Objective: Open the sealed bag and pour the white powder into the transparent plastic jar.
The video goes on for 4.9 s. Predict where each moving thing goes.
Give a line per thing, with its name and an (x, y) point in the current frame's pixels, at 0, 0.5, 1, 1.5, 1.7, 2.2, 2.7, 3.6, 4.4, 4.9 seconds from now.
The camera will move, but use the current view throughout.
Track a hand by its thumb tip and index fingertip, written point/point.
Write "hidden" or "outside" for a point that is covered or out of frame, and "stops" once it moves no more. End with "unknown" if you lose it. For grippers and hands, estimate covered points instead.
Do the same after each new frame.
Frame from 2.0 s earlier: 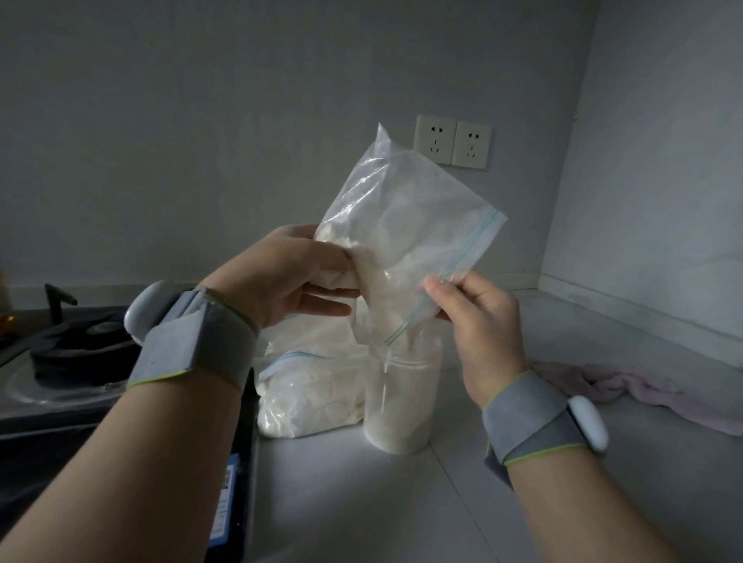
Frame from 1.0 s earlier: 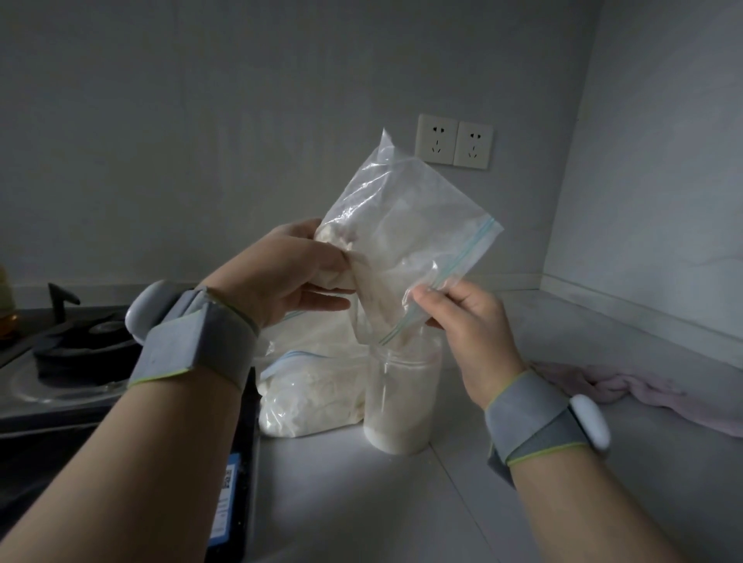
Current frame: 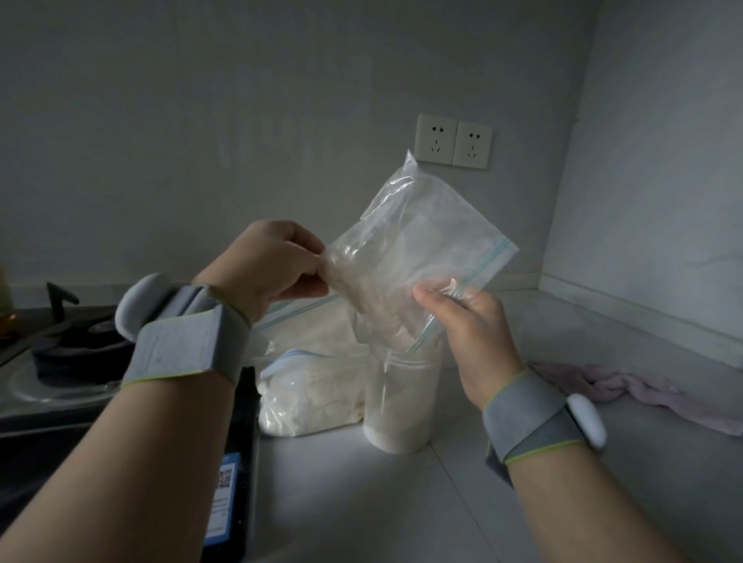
left hand: (315, 267)/(330, 258) (296, 265)/(323, 258) (332, 244)/(343, 254) (335, 236)/(351, 245) (335, 233)/(351, 239) (344, 222)/(356, 229) (348, 220)/(360, 224) (348, 216)/(361, 220) (341, 224)/(350, 222) (351, 204)/(362, 211)
right hand: (411, 285)/(409, 288) (413, 283)/(413, 295) (410, 287)/(406, 298) (408, 288)/(401, 305) (405, 284)/(412, 304) (409, 280)/(411, 300) (410, 286)/(408, 297) (397, 290)/(402, 294) (416, 281)/(429, 282) (408, 289)/(421, 285)

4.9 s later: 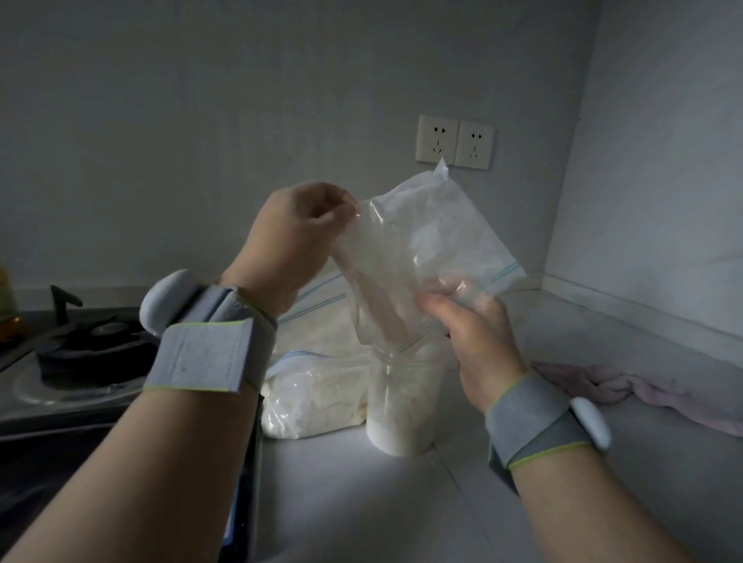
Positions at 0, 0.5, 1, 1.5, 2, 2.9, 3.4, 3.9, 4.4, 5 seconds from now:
clear zip bag with blue-green seal: (424, 253) (426, 250) (430, 248) (431, 248) (437, 248) (445, 240) (445, 238) (437, 239) (435, 240) (442, 239)
left hand: (353, 206)/(364, 212) (339, 209)/(356, 216) (342, 204)/(352, 212) (344, 202)/(353, 211) (352, 229)/(363, 231) (358, 214)/(370, 213) (359, 203)/(366, 202) (346, 205)/(353, 206) (349, 223)/(360, 233) (357, 212)/(371, 219)
right hand: (411, 291)/(424, 286) (410, 284)/(432, 288) (413, 283)/(437, 288) (414, 281)/(435, 280) (424, 274)/(442, 281) (421, 277)/(443, 278) (427, 272)/(449, 270) (427, 272)/(446, 274) (417, 279)/(434, 281) (414, 283)/(428, 278)

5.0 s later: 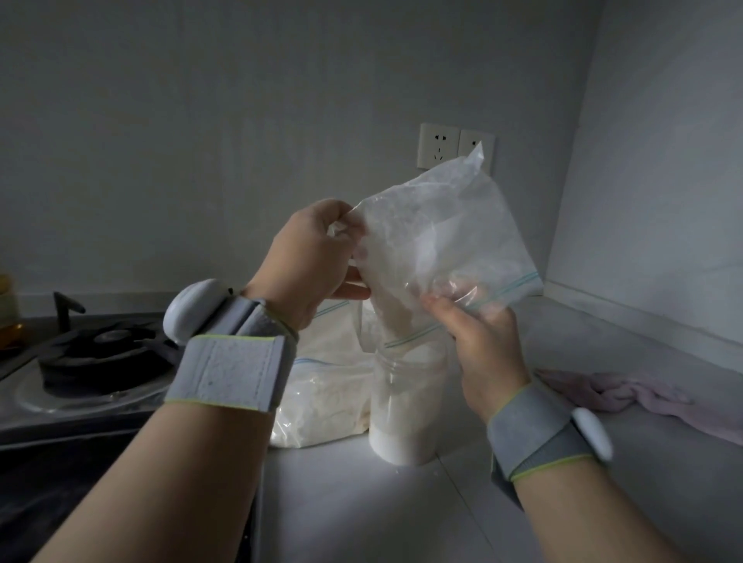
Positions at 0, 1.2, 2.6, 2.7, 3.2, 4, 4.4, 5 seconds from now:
clear zip bag with blue-green seal: (445, 247) (447, 246) (464, 236) (462, 235) (462, 238) (465, 235) (464, 238) (457, 239)
left hand: (361, 220)/(374, 227) (360, 203)/(377, 221) (386, 209)/(398, 227) (392, 215)/(403, 235) (386, 214)/(406, 232) (392, 221)/(413, 243) (393, 219)/(415, 243) (395, 220)/(419, 239)
right hand: (417, 290)/(431, 286) (422, 287)/(432, 285) (435, 278)/(441, 276) (436, 280)/(440, 277) (431, 281)/(439, 280) (434, 278)/(437, 276) (430, 277)/(436, 278) (412, 285)/(419, 286)

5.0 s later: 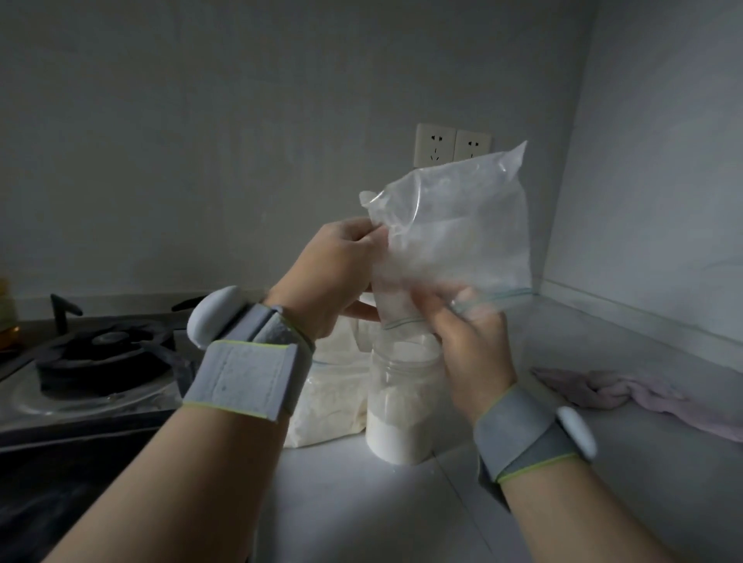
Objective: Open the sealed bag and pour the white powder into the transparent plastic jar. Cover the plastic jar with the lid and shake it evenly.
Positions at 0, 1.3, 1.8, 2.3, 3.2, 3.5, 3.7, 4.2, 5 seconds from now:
clear zip bag with blue-green seal: (452, 239) (466, 230) (470, 234) (463, 246) (558, 308) (614, 336) (638, 363) (678, 431) (678, 431)
transparent plastic jar with white powder: (403, 400) (403, 400) (403, 400) (403, 400) (403, 400) (403, 400) (403, 400) (426, 392) (393, 359)
round translucent jar lid: hidden hidden hidden hidden (536, 435) (536, 435) (536, 435) (536, 435) (499, 398)
left hand: (390, 221)/(414, 240) (396, 227)/(412, 248) (399, 225)/(419, 246) (436, 328)/(404, 303) (491, 399)/(437, 345) (512, 411)/(444, 346) (516, 419)/(444, 351) (534, 445)/(443, 363) (445, 401)/(421, 365)
right hand: (407, 286)/(414, 286) (431, 289)/(439, 283) (430, 288)/(443, 282) (433, 292)/(442, 287) (592, 314)/(614, 319) (644, 331)/(658, 328) (657, 332)/(703, 322) (540, 419)/(572, 376) (445, 432)/(477, 370)

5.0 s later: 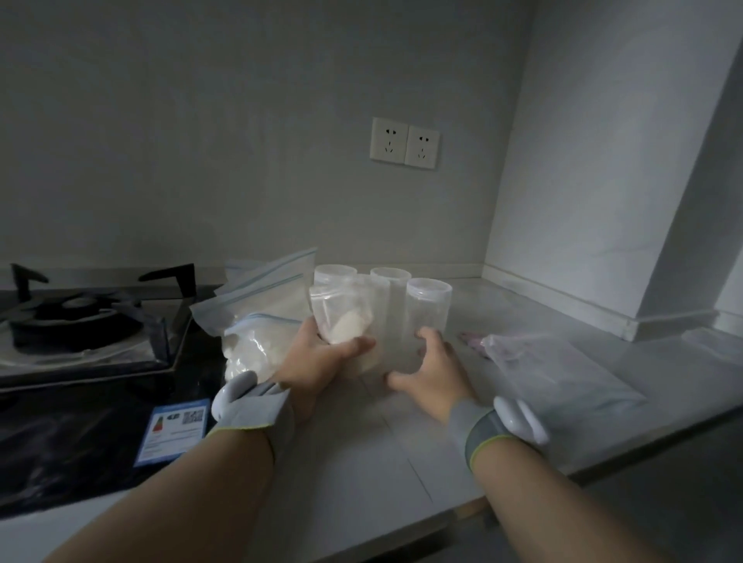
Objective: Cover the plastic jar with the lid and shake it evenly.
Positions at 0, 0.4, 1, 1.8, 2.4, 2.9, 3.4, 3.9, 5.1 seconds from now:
transparent plastic jar with white powder: (346, 329) (355, 332) (371, 331) (383, 336) (386, 338) (388, 343) stops
round translucent jar lid: (423, 350) (411, 337) (395, 304) (401, 303) (404, 308) stops
left hand: (377, 348)/(361, 322) (385, 355)/(354, 322) (390, 361)/(354, 304) (405, 366)/(372, 323) (395, 367)/(369, 316) (406, 365)/(383, 331) (400, 364)/(370, 313) (401, 372)/(380, 338) (409, 369)/(380, 334)
right hand: (380, 377)/(410, 331) (371, 345)/(408, 309) (396, 301)/(403, 300) (400, 301)/(405, 306) (405, 305)/(414, 310) (398, 300)/(408, 304) (401, 297)/(406, 301) (400, 301)/(395, 299) (394, 296)/(397, 300)

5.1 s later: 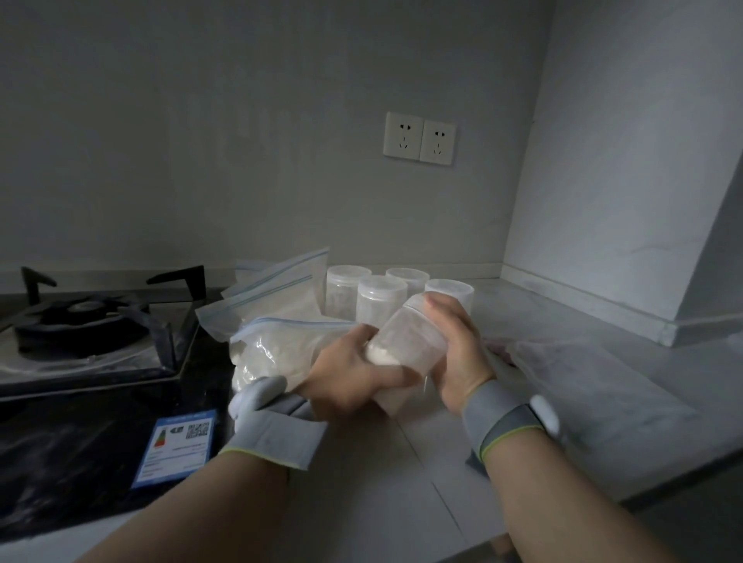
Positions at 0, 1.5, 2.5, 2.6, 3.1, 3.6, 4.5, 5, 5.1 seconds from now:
transparent plastic jar with white powder: (404, 349) (398, 347) (394, 341) (394, 341) (395, 343) (400, 350) (434, 347) (503, 334) (497, 328)
round translucent jar lid: (430, 313) (413, 310) (416, 311) (416, 312) (418, 313) (420, 316) (438, 310) (507, 299) (501, 294)
left hand: (431, 380)/(398, 339) (427, 364)/(400, 339) (409, 368)/(372, 327) (411, 368)/(374, 328) (422, 378)/(384, 335) (420, 385)/(402, 348) (435, 389)/(402, 344) (461, 337)/(412, 305) (467, 329)/(408, 299)
right hand: (413, 298)/(416, 303) (410, 295)/(404, 304) (414, 307)/(423, 312) (418, 309)/(423, 313) (413, 311)/(412, 306) (406, 304)/(416, 296) (392, 345)/(432, 324) (473, 338)/(516, 331) (471, 337)/(507, 327)

